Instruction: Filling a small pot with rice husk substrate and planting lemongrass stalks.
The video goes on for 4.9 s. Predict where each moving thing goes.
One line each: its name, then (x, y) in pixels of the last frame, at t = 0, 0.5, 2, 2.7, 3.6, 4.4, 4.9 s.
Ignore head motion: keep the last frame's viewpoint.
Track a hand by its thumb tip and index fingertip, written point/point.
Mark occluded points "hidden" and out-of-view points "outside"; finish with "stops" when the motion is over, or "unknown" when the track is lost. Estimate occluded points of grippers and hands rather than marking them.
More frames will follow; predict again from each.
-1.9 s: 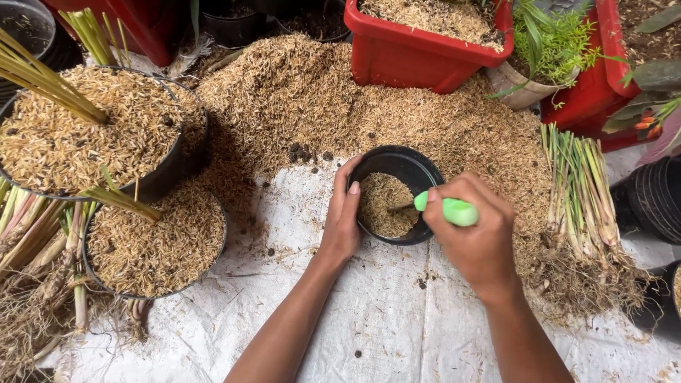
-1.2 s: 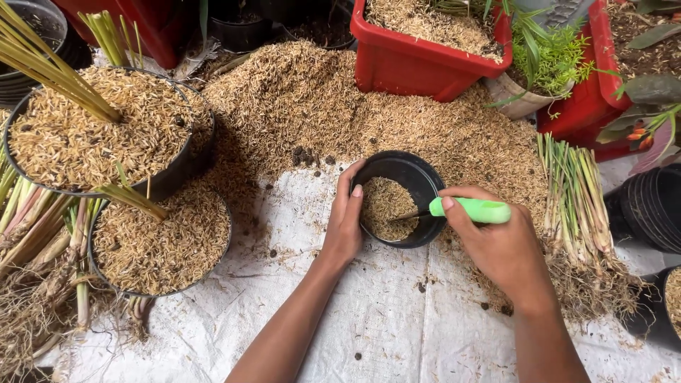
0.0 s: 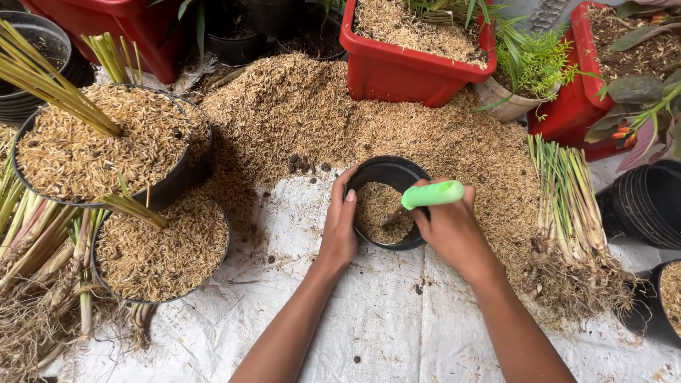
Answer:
garden trowel with green handle: (411, 200) (420, 173) (422, 207) (421, 198) (404, 199) (419, 213) (436, 211)
right hand: (409, 210)/(410, 196) (433, 181)/(436, 176) (462, 204)/(475, 168) (467, 195)/(469, 181) (424, 191)/(406, 187) (429, 200)/(413, 201) (455, 209)/(443, 198)

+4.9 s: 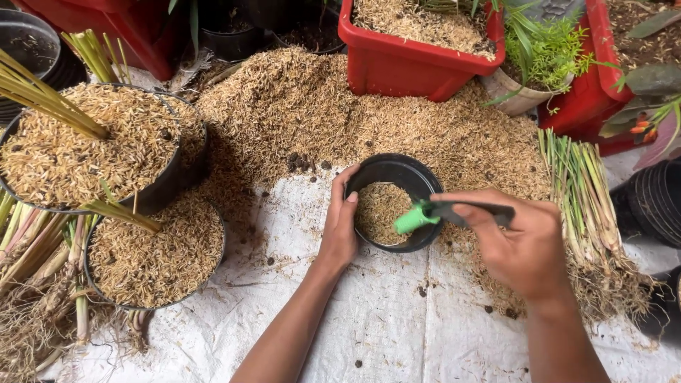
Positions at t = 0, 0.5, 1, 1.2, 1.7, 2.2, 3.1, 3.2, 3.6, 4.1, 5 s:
garden trowel with green handle: (438, 211) (438, 198) (430, 183) (417, 178) (403, 167) (399, 204) (453, 203) (449, 204) (449, 197) (448, 184) (396, 182)
right hand: (458, 209)/(445, 198) (448, 193)/(434, 183) (444, 169)/(429, 171) (427, 166)/(416, 167) (418, 154)/(405, 151) (416, 189)/(396, 192) (467, 204)/(460, 190) (464, 198)/(447, 195) (465, 186)/(447, 186) (462, 171)/(444, 167) (403, 165)/(387, 169)

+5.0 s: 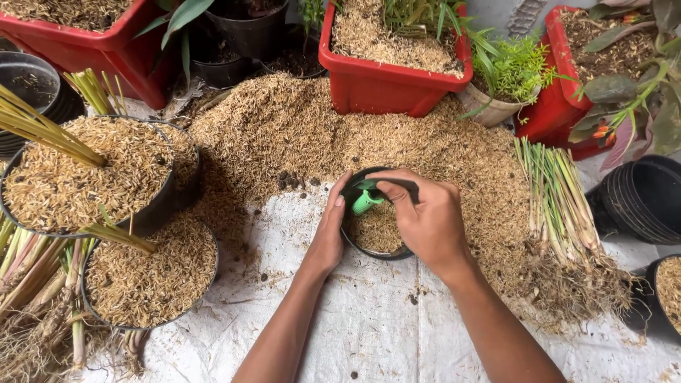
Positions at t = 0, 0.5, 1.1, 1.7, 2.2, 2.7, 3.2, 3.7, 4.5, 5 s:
garden trowel with green handle: (377, 190) (404, 196) (407, 192) (388, 197) (388, 198) (402, 197) (426, 203) (434, 212) (493, 233) (454, 255)
right hand: (381, 175)/(368, 179) (416, 178)/(402, 180) (420, 179)/(404, 179) (398, 181)/(384, 183) (397, 187)/(381, 188) (411, 183)/(396, 183) (447, 192)/(430, 190) (463, 201)/(445, 198) (507, 182)/(513, 174) (439, 206)/(454, 192)

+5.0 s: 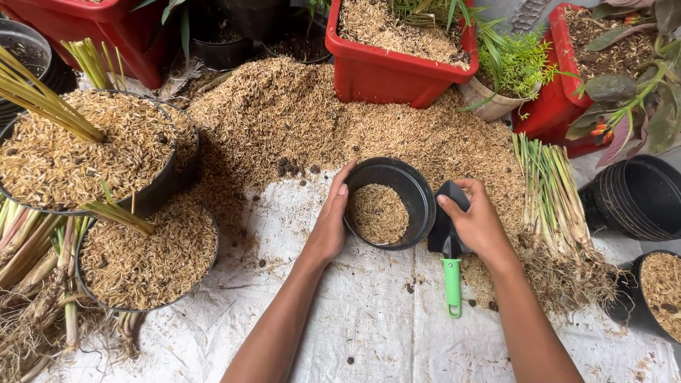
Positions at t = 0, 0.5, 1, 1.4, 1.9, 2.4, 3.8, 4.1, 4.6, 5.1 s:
garden trowel with green handle: (451, 247) (448, 250) (464, 236) (505, 200) (499, 188) (478, 187) (456, 170) (417, 182) (409, 177) (402, 183)
right hand: (439, 198)/(454, 185) (462, 244)/(474, 256) (471, 266)/(478, 259) (512, 225)/(519, 217) (488, 231)/(512, 194) (481, 205)/(473, 201) (423, 201)/(414, 182) (380, 200)/(384, 180) (383, 185)/(380, 170) (386, 192)/(384, 177)

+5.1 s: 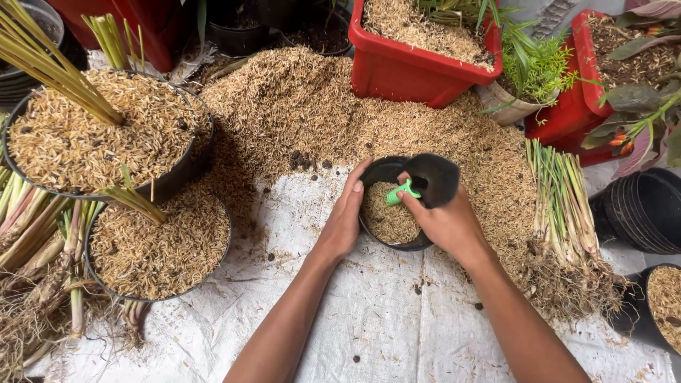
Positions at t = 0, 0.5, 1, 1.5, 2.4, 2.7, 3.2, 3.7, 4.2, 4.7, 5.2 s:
garden trowel with green handle: (418, 186) (423, 195) (429, 194) (424, 202) (415, 202) (414, 193) (412, 193) (413, 195) (413, 196) (413, 199) (407, 198)
right hand: (401, 194)/(400, 179) (404, 203)/(399, 191) (406, 200)/(407, 191) (408, 203)/(409, 192) (401, 209)/(410, 210) (406, 203)/(403, 196) (400, 200)/(408, 207) (400, 205)/(397, 196) (398, 204)/(401, 199) (397, 205)/(394, 199) (398, 206)/(399, 210)

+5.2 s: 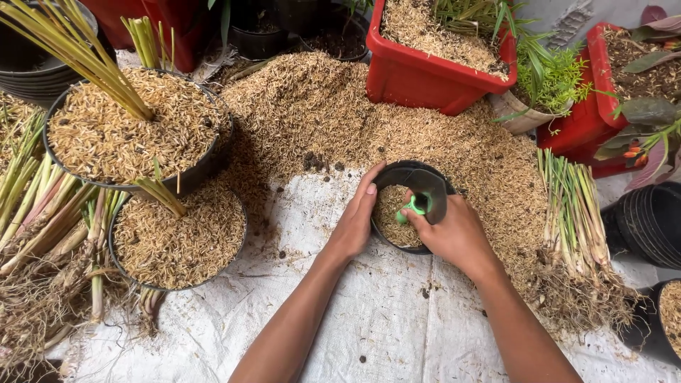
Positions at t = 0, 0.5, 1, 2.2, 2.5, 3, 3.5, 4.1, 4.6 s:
garden trowel with green handle: (420, 202) (419, 202) (418, 198) (461, 201) (429, 216) (521, 199) (507, 212) (488, 219) (491, 219)
right hand: (410, 210)/(412, 214) (407, 208)/(412, 224) (412, 207)/(409, 201) (429, 202)/(422, 189) (424, 213)/(407, 204) (485, 199)/(485, 176) (509, 223)/(511, 217) (480, 228)/(493, 221) (564, 227)/(567, 222)

